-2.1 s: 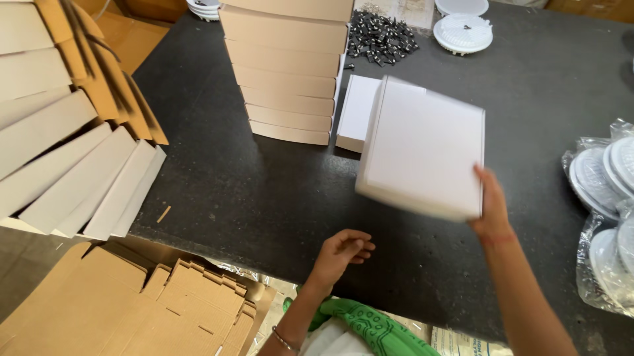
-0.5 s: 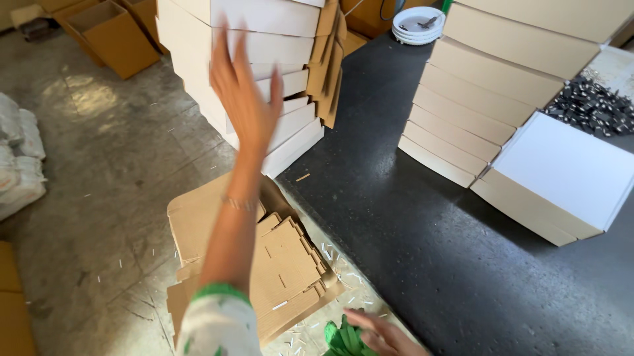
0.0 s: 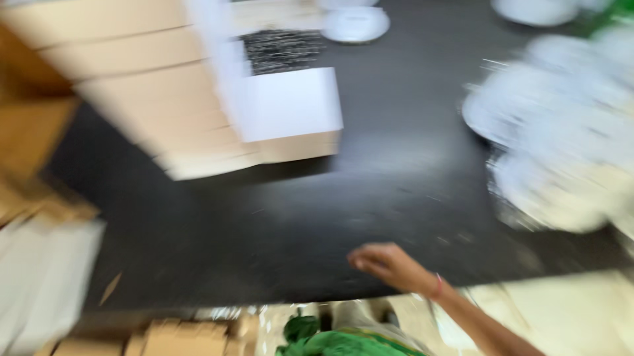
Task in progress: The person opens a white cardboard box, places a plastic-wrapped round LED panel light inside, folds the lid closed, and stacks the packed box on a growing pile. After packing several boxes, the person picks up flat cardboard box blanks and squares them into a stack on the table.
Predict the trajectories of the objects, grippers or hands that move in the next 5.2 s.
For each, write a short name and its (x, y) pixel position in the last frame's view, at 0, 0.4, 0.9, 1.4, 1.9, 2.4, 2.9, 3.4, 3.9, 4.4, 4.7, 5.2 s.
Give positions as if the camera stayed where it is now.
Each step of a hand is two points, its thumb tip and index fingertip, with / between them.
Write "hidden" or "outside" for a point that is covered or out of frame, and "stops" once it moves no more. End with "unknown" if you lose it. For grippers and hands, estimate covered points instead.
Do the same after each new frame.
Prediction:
white cardboard box: hidden (251, 210) (361, 221) (381, 216) (372, 215) (373, 216) (368, 235) (375, 208) (372, 167) (372, 158) (372, 159) (374, 165)
plastic-wrapped round LED panel light: hidden (609, 142) (608, 154) (396, 238) (373, 231) (373, 231) hidden hidden hidden hidden hidden hidden
right hand: (359, 264)/(352, 258) (550, 170)/(583, 144) (603, 203)/(618, 177) (437, 278)/(426, 243) (436, 160)/(451, 145) (423, 178)/(424, 152) (422, 282)/(415, 234) (439, 220)/(433, 184) (444, 155)/(437, 134) (438, 132)/(437, 118) (438, 133)/(436, 114) (466, 153)/(449, 150)

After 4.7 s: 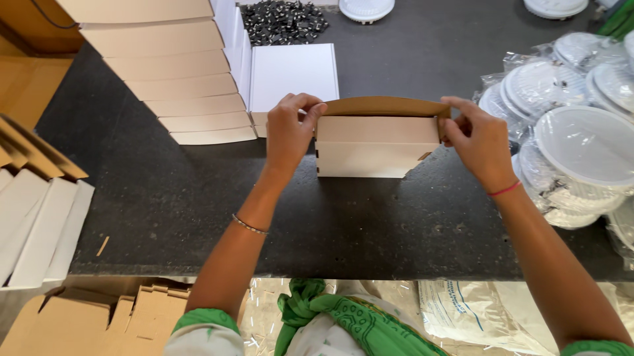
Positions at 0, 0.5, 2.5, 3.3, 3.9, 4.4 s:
white cardboard box: (374, 140) (376, 147) (288, 73) stops
plastic-wrapped round LED panel light: (588, 145) (588, 145) (599, 144) (449, 200) (356, 220) (356, 220)
left hand: (324, 103)/(321, 104) (332, 157)/(316, 147) unknown
right hand: (445, 119)/(445, 99) (472, 141)/(454, 138) (526, 159)/(562, 138) (498, 170)/(486, 170) (410, 135)/(425, 123) (418, 181)/(409, 162)

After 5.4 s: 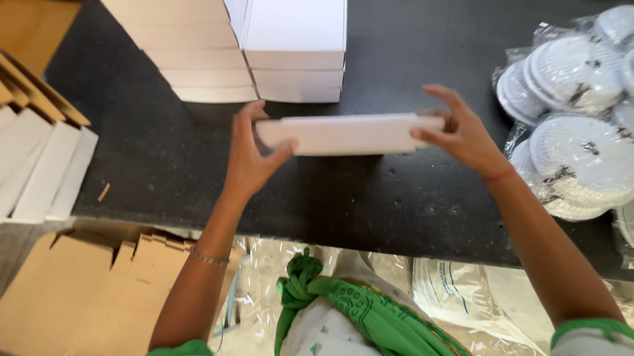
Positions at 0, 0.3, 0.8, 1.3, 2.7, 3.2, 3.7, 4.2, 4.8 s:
white cardboard box: (349, 134) (347, 119) (343, 109) (334, 99) outside (288, 12) stops
white cardboard box: hidden hidden hidden hidden hidden hidden (259, 157) (342, 164) (339, 160)
plastic-wrapped round LED panel light: (582, 154) (582, 154) (582, 154) (582, 154) (582, 154) (582, 154) (578, 155) (514, 181) (340, 175)
left hand: (293, 147)/(266, 110) (285, 107)/(280, 89) (284, 68)/(286, 63) (288, 71)/(285, 63) unknown
right hand: (419, 138)/(424, 99) (423, 104)/(419, 82) (415, 76)/(416, 62) (411, 83)/(414, 60) (337, 0)/(343, 4) (351, 34)/(351, 40) (526, 175)/(559, 153) (541, 210)/(542, 177) (340, 222)/(334, 197)

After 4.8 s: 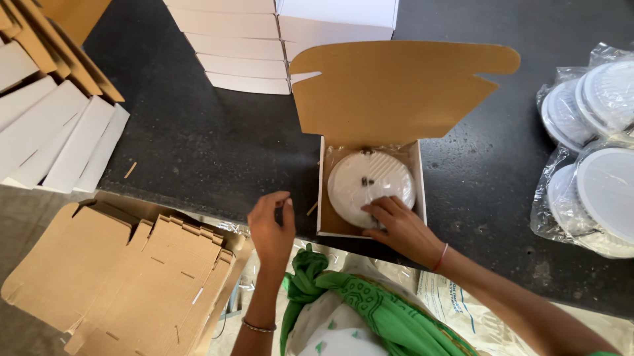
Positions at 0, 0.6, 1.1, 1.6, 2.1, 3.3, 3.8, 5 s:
white cardboard box: (371, 170) (374, 174) (367, 197) (370, 184) (387, 118) (386, 113) (390, 113) (395, 194)
left hand: (289, 201)/(286, 195) (329, 95)/(313, 85) (314, 210)/(324, 193) (322, 224)/(321, 184) (335, 102)/(326, 83) (332, 104)/(334, 86) (316, 85)/(332, 81) (307, 174)/(317, 174)
right hand: (364, 235)/(361, 208) (445, 102)/(454, 87) (425, 231)/(419, 202) (414, 239)/(421, 195) (456, 123)/(463, 98) (449, 117)/(456, 103) (319, 124)/(317, 116) (445, 204)/(430, 200)

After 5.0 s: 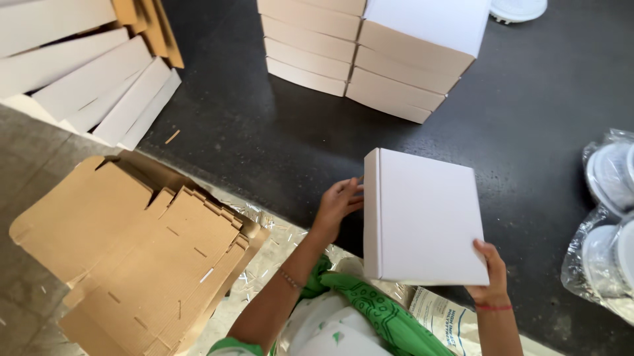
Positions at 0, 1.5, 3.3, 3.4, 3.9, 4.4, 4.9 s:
white cardboard box: (424, 218) outside hidden hidden hidden hidden outside
white cardboard box: (52, 22) (52, 22) (414, 187) (413, 188) (423, 195) (423, 194) (421, 213)
plastic-wrapped round LED panel light: hidden hidden hidden outside (416, 202) (409, 205) hidden
right hand: (477, 240)/(460, 232) outside unknown

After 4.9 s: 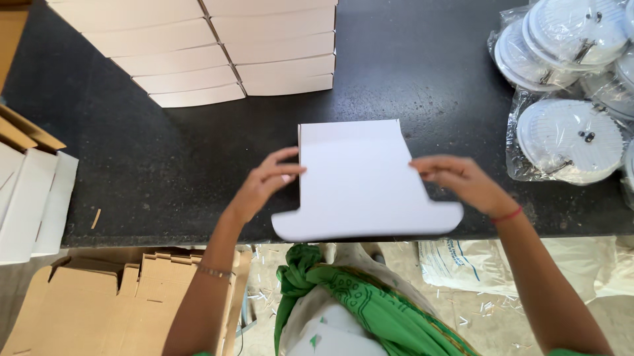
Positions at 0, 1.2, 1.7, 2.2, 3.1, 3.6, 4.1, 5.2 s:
white cardboard box: (359, 178) (354, 106) (356, 99) (355, 101) (356, 106) (353, 121) (386, 178) outside
left hand: (291, 180)/(303, 167) (289, 92)/(281, 76) (295, 56)/(290, 44) (294, 79)/(290, 60) (300, 120)/(286, 112) (282, 245)/(285, 237) (347, 210)/(331, 181) outside
right hand: (429, 175)/(411, 162) (441, 91)/(441, 70) (435, 69)/(437, 46) (433, 88)/(439, 58) (367, 50)/(373, 58) (365, 69)/(371, 72) (428, 182)/(417, 180) outside

